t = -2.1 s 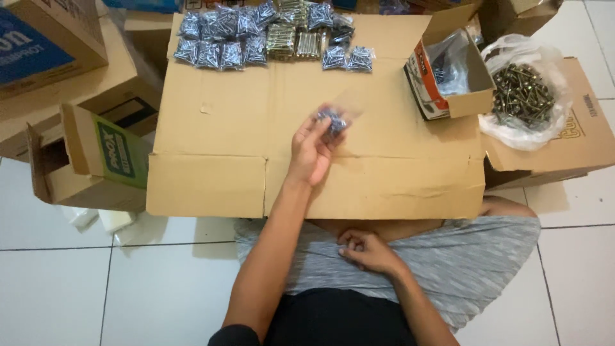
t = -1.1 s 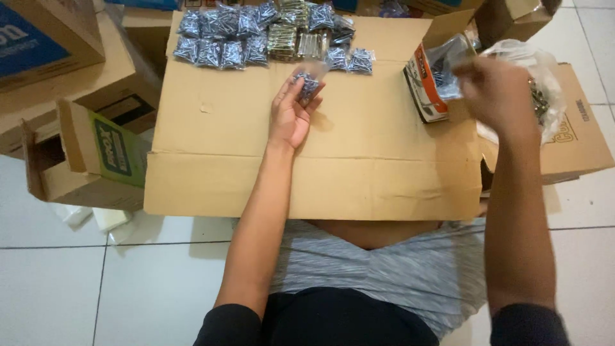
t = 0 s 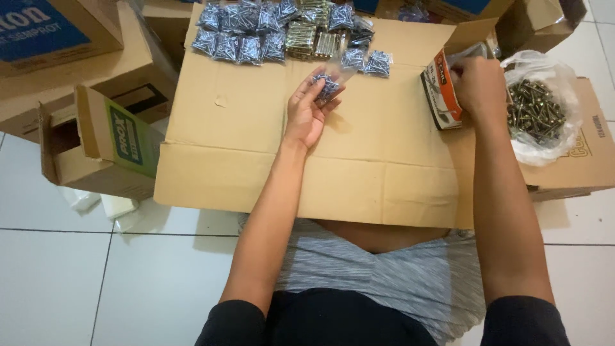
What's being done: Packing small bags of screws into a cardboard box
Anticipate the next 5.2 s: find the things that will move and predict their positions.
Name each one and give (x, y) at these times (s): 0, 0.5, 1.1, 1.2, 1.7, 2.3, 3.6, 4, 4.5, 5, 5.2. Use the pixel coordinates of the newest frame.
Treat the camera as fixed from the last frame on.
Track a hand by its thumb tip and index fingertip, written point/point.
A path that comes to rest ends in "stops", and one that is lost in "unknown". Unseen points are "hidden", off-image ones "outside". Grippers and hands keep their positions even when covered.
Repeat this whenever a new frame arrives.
small clear bag of silver screws: (328, 84) (333, 85) (341, 87) (340, 87) (337, 85) (338, 87) (334, 91) (336, 93) stops
left hand: (323, 83)/(323, 68) (328, 85)/(327, 69) (338, 94)/(334, 70) (337, 94)/(333, 71) (333, 92)/(333, 69) (333, 94)/(332, 69) (334, 87)/(331, 70) (333, 86)/(334, 72) (338, 90)/(337, 74) stops
right hand: (458, 73)/(446, 68) (461, 56)/(462, 52) (372, 72)/(375, 71) (375, 64)/(379, 65) (363, 63)/(357, 78) (356, 99)/(348, 88) (333, 109)/(334, 85) (342, 111)/(342, 87) (341, 112)/(344, 95) (335, 113)/(337, 88) (343, 114)/(343, 96)

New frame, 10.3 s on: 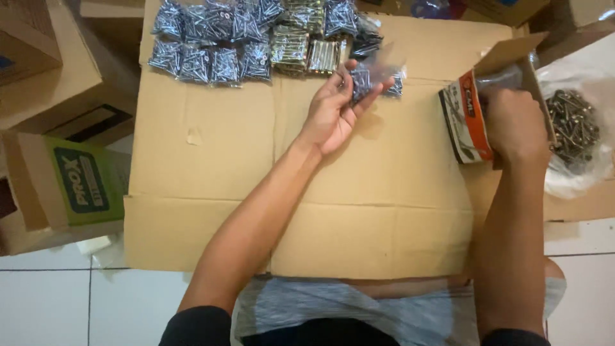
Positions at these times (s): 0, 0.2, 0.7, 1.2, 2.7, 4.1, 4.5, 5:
small clear bag of silver screws: (366, 82) (366, 80) (367, 78) (359, 72) (369, 69) stops
left hand: (352, 81)/(357, 67) (354, 79)/(360, 57) (356, 77)/(363, 55) (346, 70)/(353, 48) (355, 79)/(364, 62) (355, 77)/(359, 58) stops
right hand: (500, 114)/(480, 112) (500, 114)/(472, 118) (475, 55)/(478, 53) (425, 64)/(386, 49) (388, 56)/(392, 55) (402, 56)/(405, 58) (398, 58)/(413, 59) (396, 78)/(388, 56)

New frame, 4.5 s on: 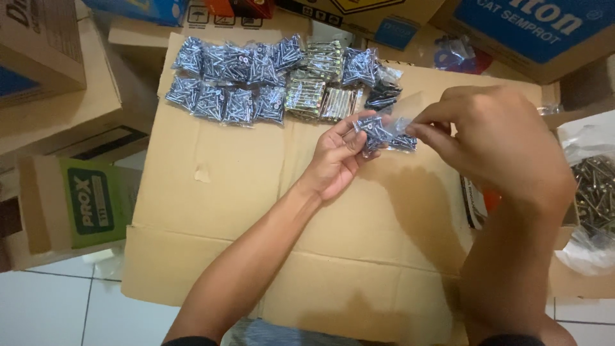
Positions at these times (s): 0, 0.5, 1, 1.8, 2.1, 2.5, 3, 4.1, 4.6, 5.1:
small clear bag of silver screws: (377, 131) (378, 134) (370, 121) (295, 87) (298, 86) (347, 110) (363, 126) (358, 124) (356, 126) (360, 129)
left hand: (365, 136)/(374, 115) (367, 139)/(376, 114) (357, 131)/(365, 105) (288, 97)/(289, 68) (292, 98)/(292, 68) (335, 124)/(339, 93) (352, 137)/(360, 103) (351, 132)/(357, 100) (353, 131)/(360, 101) (356, 133)/(364, 104)
right hand: (411, 131)/(427, 131) (407, 153)/(401, 128) (464, 129)/(461, 91) (494, 185)/(489, 183) (508, 177)/(498, 180) (503, 150)/(503, 144) (399, 108)/(402, 104) (405, 126)/(373, 107) (408, 133)/(358, 116) (403, 134)/(360, 118)

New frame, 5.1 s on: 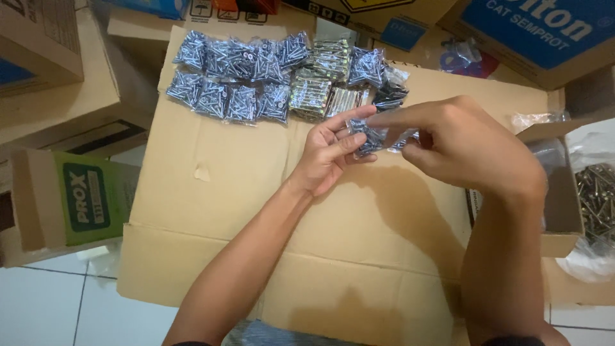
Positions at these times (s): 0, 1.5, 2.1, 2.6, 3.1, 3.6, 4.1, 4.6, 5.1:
small clear bag of silver screws: (368, 135) (358, 115) (364, 124) (366, 128) (382, 141) (373, 146) (373, 146) (370, 141) (354, 117)
left hand: (363, 138)/(371, 109) (346, 122)/(355, 97) (349, 128)/(358, 102) (355, 132)/(366, 106) (369, 147)/(382, 118) (370, 149)/(383, 120) (371, 149)/(384, 121) (366, 142)/(378, 113) (342, 119)/(350, 90)
right hand: (413, 141)/(369, 123) (563, 160)/(560, 143) (502, 197)/(488, 196) (529, 169)/(531, 160) (440, 139)/(440, 137) (387, 168)/(380, 141) (381, 178)/(373, 138) (378, 165)/(385, 135) (497, 198)/(494, 186)

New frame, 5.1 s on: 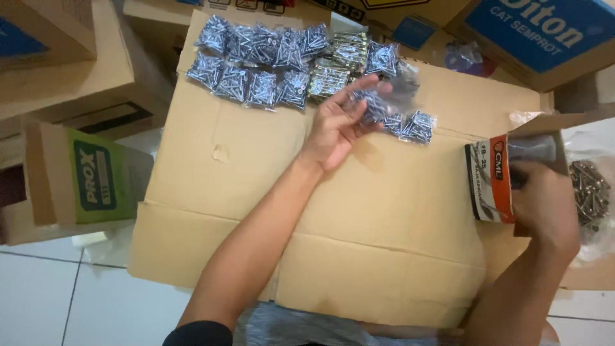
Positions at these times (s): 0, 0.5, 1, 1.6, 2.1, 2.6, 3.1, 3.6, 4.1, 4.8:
small clear bag of silver screws: (375, 104) (325, 75) (331, 75) (379, 109) (381, 112) (372, 105) (382, 110) (390, 115) (396, 112) (391, 120)
left hand: (364, 105)/(372, 79) (316, 78)/(317, 48) (322, 80)/(323, 51) (368, 112)/(376, 83) (372, 115)/(379, 87) (366, 107)/(372, 81) (371, 112)/(378, 85) (382, 122)/(390, 95) (378, 118)/(388, 93) (378, 124)/(389, 107)
right hand: (499, 185)/(495, 175) (496, 180)/(493, 183) (509, 165)/(512, 160) (539, 158)/(547, 152) (421, 107)/(422, 105) (387, 124)/(381, 111) (419, 118)/(393, 93) (429, 120)/(405, 96) (436, 117)/(416, 88) (427, 125)/(411, 98)

